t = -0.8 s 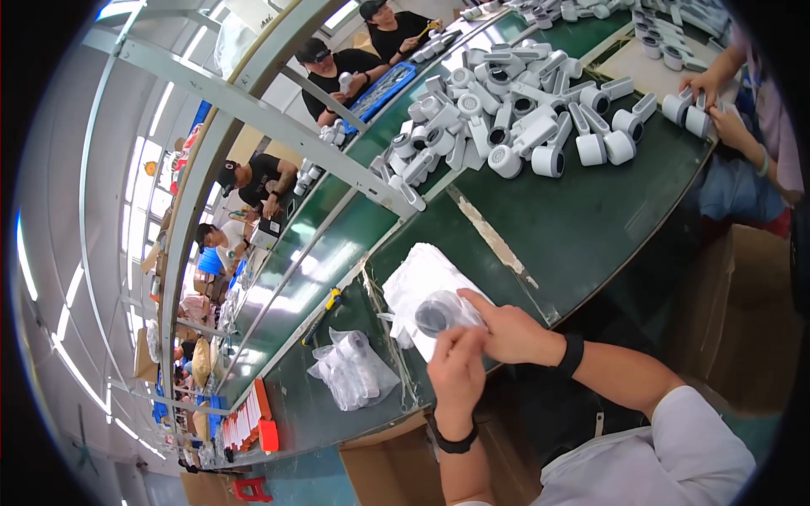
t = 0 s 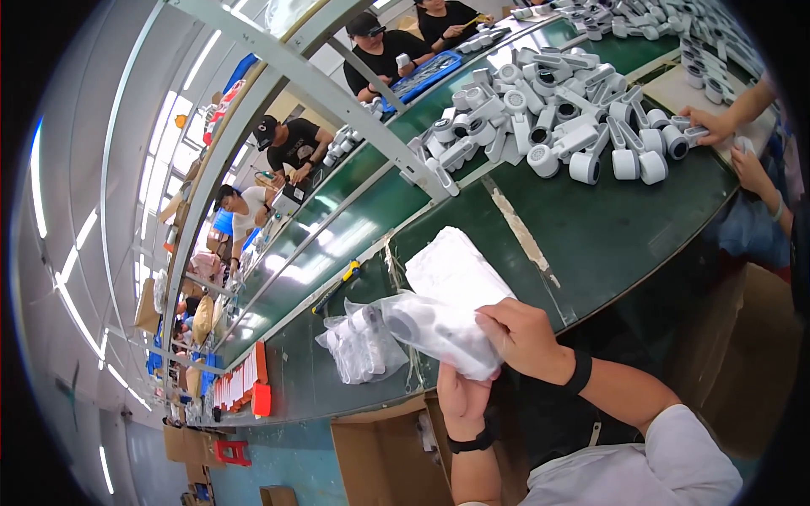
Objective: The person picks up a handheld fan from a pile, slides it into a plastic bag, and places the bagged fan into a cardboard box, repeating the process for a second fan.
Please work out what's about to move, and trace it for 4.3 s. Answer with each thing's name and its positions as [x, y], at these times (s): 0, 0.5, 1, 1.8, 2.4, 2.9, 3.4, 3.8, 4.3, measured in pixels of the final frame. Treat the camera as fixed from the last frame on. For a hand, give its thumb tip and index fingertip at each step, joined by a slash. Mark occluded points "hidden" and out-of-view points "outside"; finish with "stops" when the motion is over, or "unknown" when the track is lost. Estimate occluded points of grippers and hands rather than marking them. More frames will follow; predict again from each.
white handheld fan in clear bag: [438, 333] [350, 382] [327, 364] [327, 362] [331, 357] stops
white handheld fan: [648, 159] [648, 159] [648, 159] [648, 159] [648, 159] [648, 159] [615, 206] [601, 220] [542, 295]
left hand: [444, 354]/[461, 329] [361, 400]/[348, 389] [333, 377]/[322, 382] [349, 386]/[333, 380] [416, 361]/[411, 356] [431, 349]/[432, 346] [435, 348]/[435, 345] [479, 330]/[470, 319] [459, 317]/[458, 314]
right hand: [483, 323]/[481, 313] [520, 352]/[519, 340] [536, 320]/[536, 313] [538, 320]/[539, 314] [541, 325]/[539, 320] [633, 168]/[620, 156] [617, 188]/[606, 181] [616, 219]/[607, 189] [555, 304]/[546, 292]

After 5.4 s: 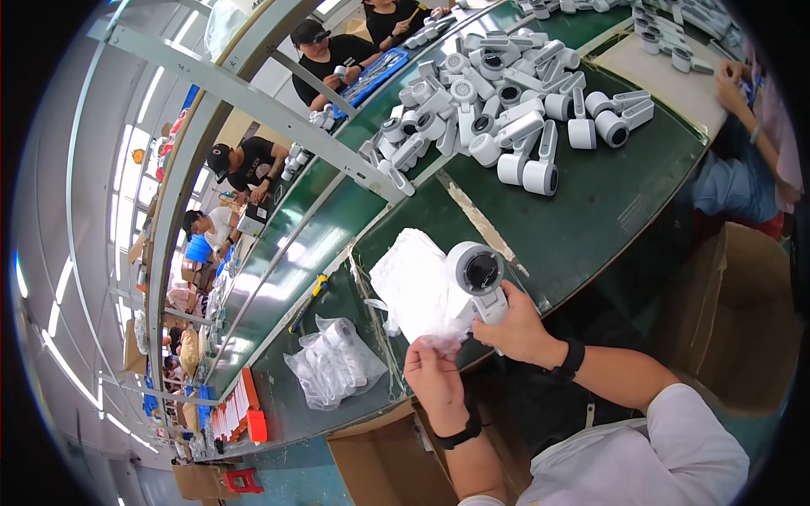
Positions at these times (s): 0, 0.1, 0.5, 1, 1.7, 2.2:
white handheld fan: [481, 280] [484, 273] [490, 283] [494, 361] [465, 334] [469, 313]
clear plastic bag: [443, 319] [444, 323] [452, 332] [464, 324] [457, 325] [473, 319]
left hand: [425, 340]/[434, 333] [407, 345]/[413, 335] [424, 340]/[426, 335] [447, 331]/[452, 326] [462, 347]/[446, 340] [461, 362]/[450, 343]
right hand: [474, 322]/[480, 297] [477, 318]/[483, 294] [485, 328]/[488, 301] [520, 361]/[490, 306] [490, 347]/[484, 305] [481, 333]/[475, 310]

